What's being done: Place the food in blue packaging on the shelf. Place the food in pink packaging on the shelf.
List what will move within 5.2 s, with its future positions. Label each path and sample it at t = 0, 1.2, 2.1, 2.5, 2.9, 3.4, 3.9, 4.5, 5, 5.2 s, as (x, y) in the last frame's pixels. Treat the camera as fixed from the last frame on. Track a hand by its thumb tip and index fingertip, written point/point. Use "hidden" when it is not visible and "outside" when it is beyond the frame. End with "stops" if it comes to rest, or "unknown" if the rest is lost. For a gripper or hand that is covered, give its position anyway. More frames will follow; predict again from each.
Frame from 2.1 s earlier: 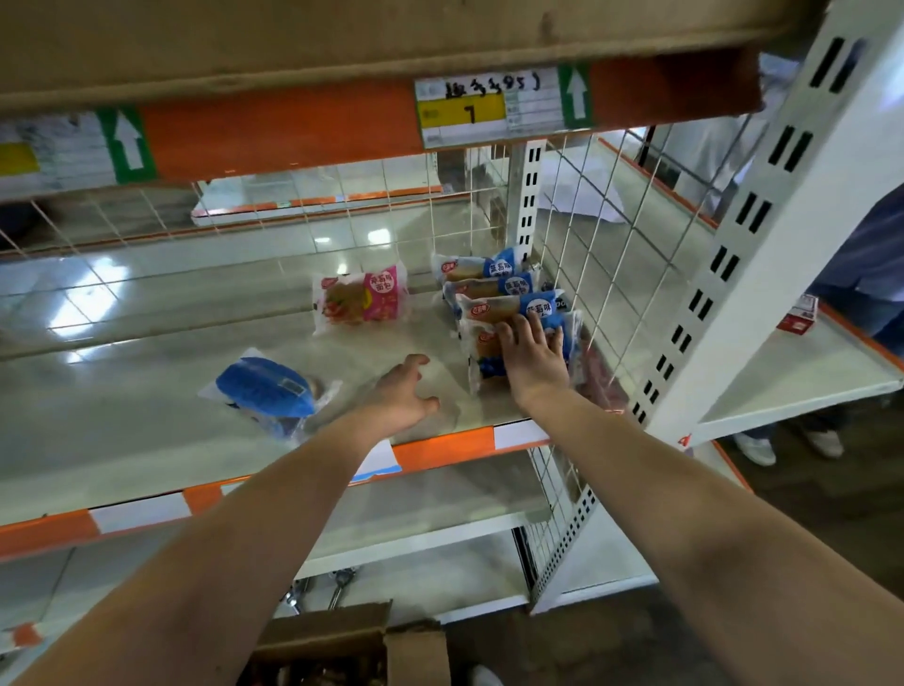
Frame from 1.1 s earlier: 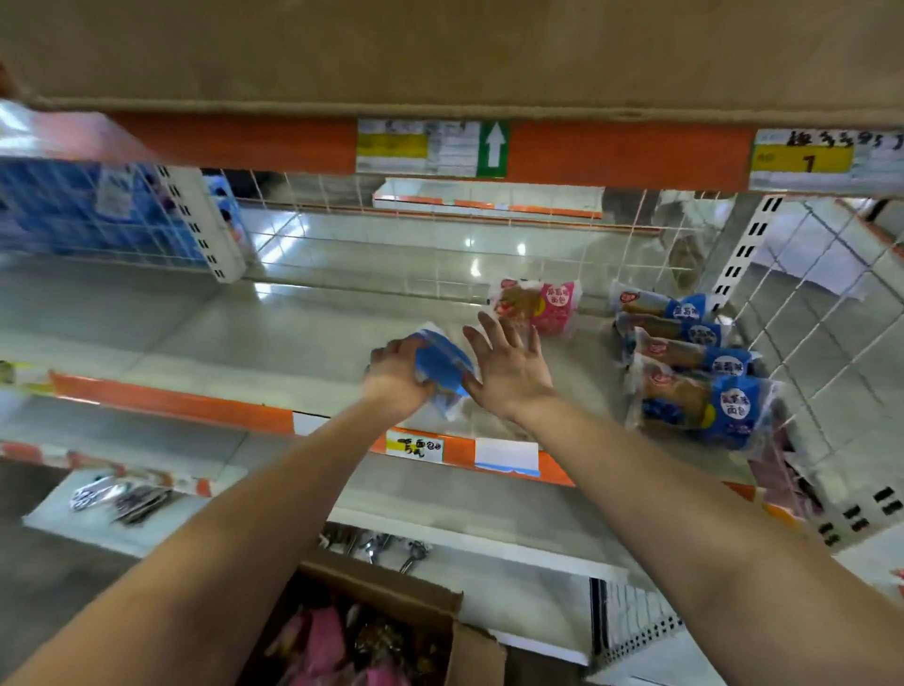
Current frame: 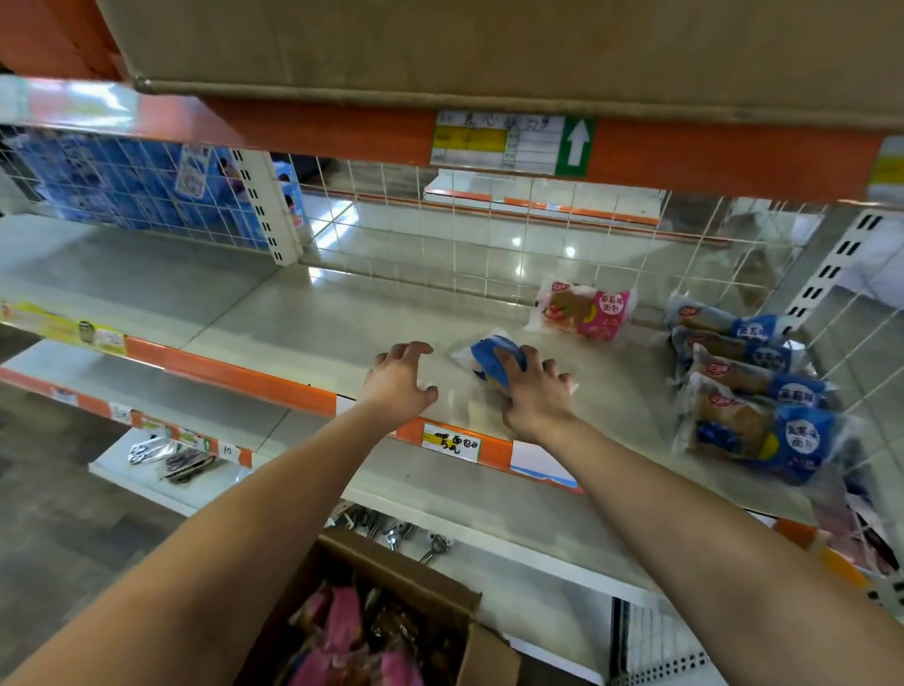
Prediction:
blue-wrapped bread packet: (504, 364) (493, 405) (578, 381) (698, 432) (766, 471) (771, 475) (771, 475) hidden hidden hidden
left hand: (433, 386)/(427, 345) (494, 409)/(487, 412) (528, 410)/(546, 348) (648, 456)/(670, 380) (646, 463)/(656, 377) (625, 465)/(636, 388) (414, 432)/(407, 367) (228, 559)/(208, 497) outside/(251, 638) outside/(281, 677)
right hand: (501, 388)/(499, 344) (537, 430)/(517, 360) (592, 435)/(562, 365) (696, 503)/(697, 421) (763, 500)/(746, 418) (685, 451)/(692, 390) (446, 416)/(454, 370) (233, 513)/(244, 482) (281, 596)/(290, 573) (304, 611)/(306, 587)

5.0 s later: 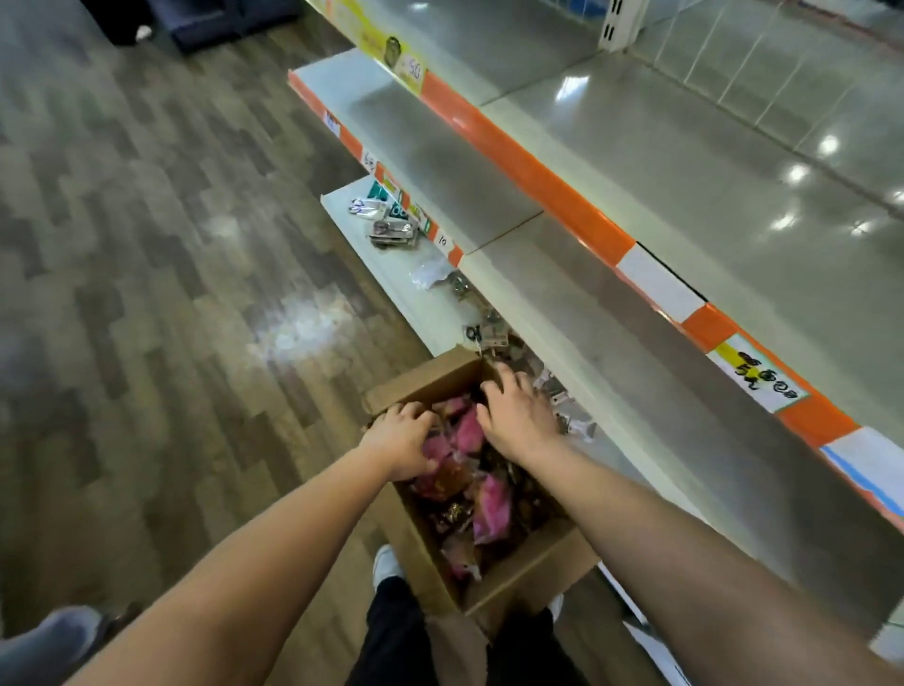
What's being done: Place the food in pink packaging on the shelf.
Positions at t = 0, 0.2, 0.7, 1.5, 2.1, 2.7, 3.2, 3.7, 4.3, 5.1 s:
pink-wrapped bread packet: (469, 429) (469, 429) (469, 429) (458, 433) (467, 451) (473, 445) (490, 370) (593, 212) outside outside
pink-wrapped bread packet: (444, 478) (444, 478) (444, 478) (453, 476) (462, 502) (463, 490) (457, 448) (473, 266) (749, 201) (880, 393)
pink-wrapped bread packet: (452, 406) (452, 406) (452, 406) (449, 401) (450, 416) (451, 397) (465, 318) (594, 84) outside outside
pink-wrapped bread packet: (434, 448) (434, 448) (434, 448) (419, 450) (424, 472) (422, 452) hidden hidden hidden outside
left hand: (442, 464)/(436, 412) (444, 497)/(438, 451) (457, 507)/(442, 467) (459, 476)/(438, 430) (467, 486)/(453, 464) (452, 461)/(454, 462) (440, 420)/(444, 419) (455, 216)/(454, 216) (779, 103)/(777, 110) outside
right hand: (478, 399)/(485, 384) (478, 419)/(482, 400) (462, 483)/(462, 452) (442, 441)/(445, 401) (455, 433)/(452, 411) (465, 420)/(458, 400) (481, 347)/(471, 314) (591, 169)/(589, 112) outside outside

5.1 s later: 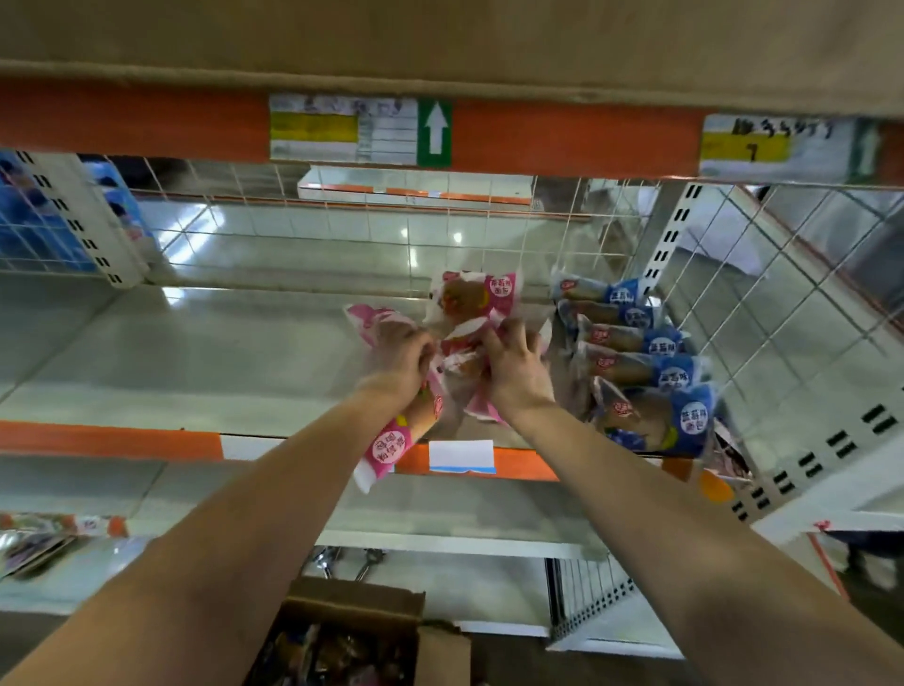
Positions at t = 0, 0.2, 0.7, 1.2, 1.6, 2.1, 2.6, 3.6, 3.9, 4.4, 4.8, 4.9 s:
pink-wrapped bread packet: (497, 385) (498, 392) (487, 379) (473, 375) (498, 374) (493, 369) (479, 365) (449, 360) (447, 369) (473, 346) stops
pink-wrapped bread packet: (400, 431) (402, 432) (386, 414) (383, 416) (314, 388) stops
pink-wrapped bread packet: (469, 347) (464, 343) (406, 322) stops
pink-wrapped bread packet: (381, 330) (378, 326) (385, 312) (352, 311) stops
left hand: (423, 354)/(428, 347) (425, 359)/(425, 344) (402, 341)/(401, 330) (427, 388)/(413, 344) (489, 404)/(486, 342) (476, 400)/(467, 361) (454, 404)/(441, 354) (423, 349)/(429, 348) (421, 344)/(420, 351) (428, 342)/(424, 326) (437, 377)/(432, 326) (436, 377)/(433, 324)
right hand: (480, 375)/(482, 320) (465, 383)/(481, 331) (443, 387)/(467, 334) (439, 373)/(453, 316) (482, 395)/(525, 331) (474, 402)/(516, 342) (457, 389)/(504, 336) (468, 383)/(484, 303) (456, 400)/(465, 331) (480, 373)/(493, 328) (468, 361)/(482, 323) (467, 366)/(480, 323)

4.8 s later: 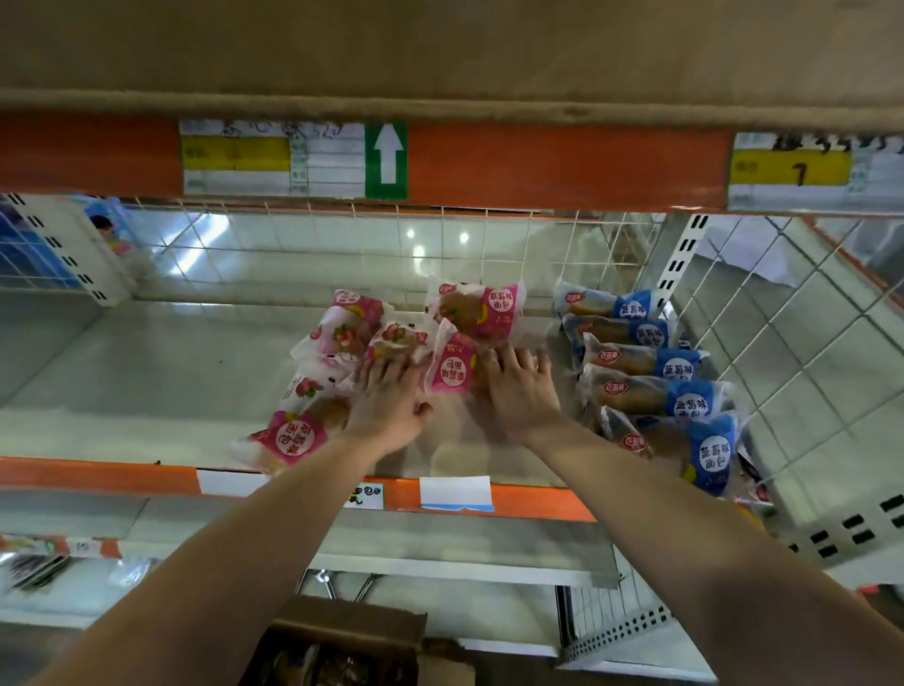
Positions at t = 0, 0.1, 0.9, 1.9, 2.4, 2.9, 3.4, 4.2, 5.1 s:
pink-wrapped bread packet: (469, 366) (466, 363) (460, 367) (431, 399) (458, 395) (468, 358) (475, 341) (474, 335) (502, 340)
left hand: (431, 401)/(426, 345) (431, 401)/(427, 343) (435, 387)/(433, 372) (422, 419)/(416, 342) (411, 377)/(401, 335) (423, 390)/(409, 345) (424, 393)/(409, 343) (424, 395)/(407, 344) (415, 388)/(394, 338)
right hand: (465, 384)/(480, 342) (464, 390)/(478, 342) (455, 380)/(481, 335) (455, 423)/(442, 348) (479, 422)/(467, 355) (460, 371)/(469, 314) (459, 356)/(481, 298) (465, 359)/(452, 298) (480, 367)/(476, 289)

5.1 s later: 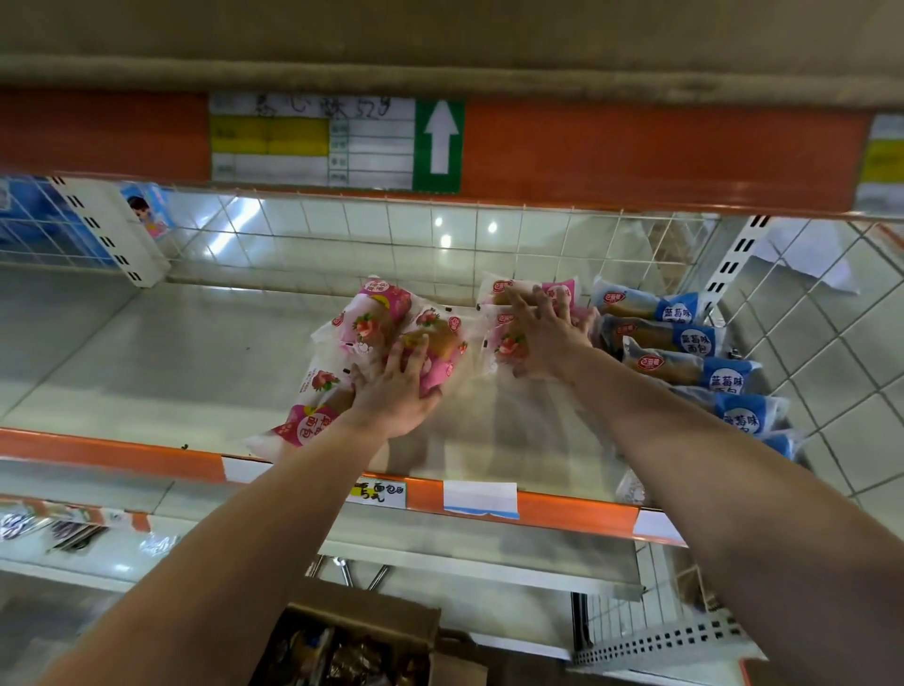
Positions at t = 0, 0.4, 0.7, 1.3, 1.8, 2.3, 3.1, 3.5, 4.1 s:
pink-wrapped bread packet: (314, 413) (314, 413) (317, 435) (283, 440) (248, 453) (323, 429) (389, 434) (390, 478) (489, 411)
pink-wrapped bread packet: (432, 344) (417, 356) stops
left hand: (441, 385)/(422, 332) (369, 395)/(338, 336) (314, 419)/(282, 372) (254, 445)/(211, 405) (239, 423)/(229, 402) (336, 451)/(322, 412) (381, 355)/(385, 340) (407, 395)/(418, 408) (469, 393)/(450, 360)
right hand: (509, 367)/(509, 285) (421, 364)/(414, 287) (359, 437)/(316, 368) (285, 458)/(272, 397) (292, 478)/(258, 365) (353, 464)/(349, 344) (435, 443)/(430, 390) (444, 496)/(411, 387) (504, 433)/(490, 353)

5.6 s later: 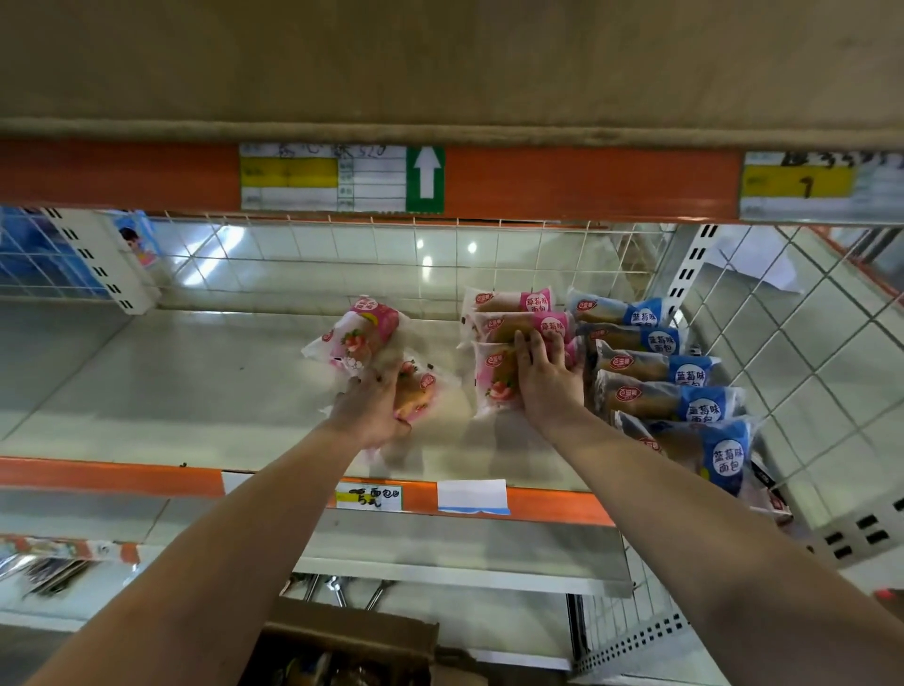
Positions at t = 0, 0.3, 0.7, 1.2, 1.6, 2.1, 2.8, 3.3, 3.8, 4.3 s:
pink-wrapped bread packet: (405, 393) (410, 380) (415, 376) (412, 377) (412, 387) (383, 421) (383, 477) (480, 416) (520, 400) (525, 404)
left hand: (408, 427)/(399, 353) (397, 419)/(408, 333) (407, 404)/(396, 325) (404, 413)/(326, 315) (410, 393)/(373, 350) (396, 359)/(388, 341) (396, 361)/(408, 400) (429, 403)/(405, 374) (404, 380)/(390, 323) (393, 361)/(376, 317)
right hand: (512, 386)/(521, 326) (500, 396)/(511, 325) (416, 420)/(407, 323) (442, 408)/(455, 335) (416, 436)/(453, 343) (451, 440)/(427, 396) (432, 507)/(394, 431) (496, 467)/(500, 390) (487, 428)/(498, 361) (447, 368)/(458, 324)

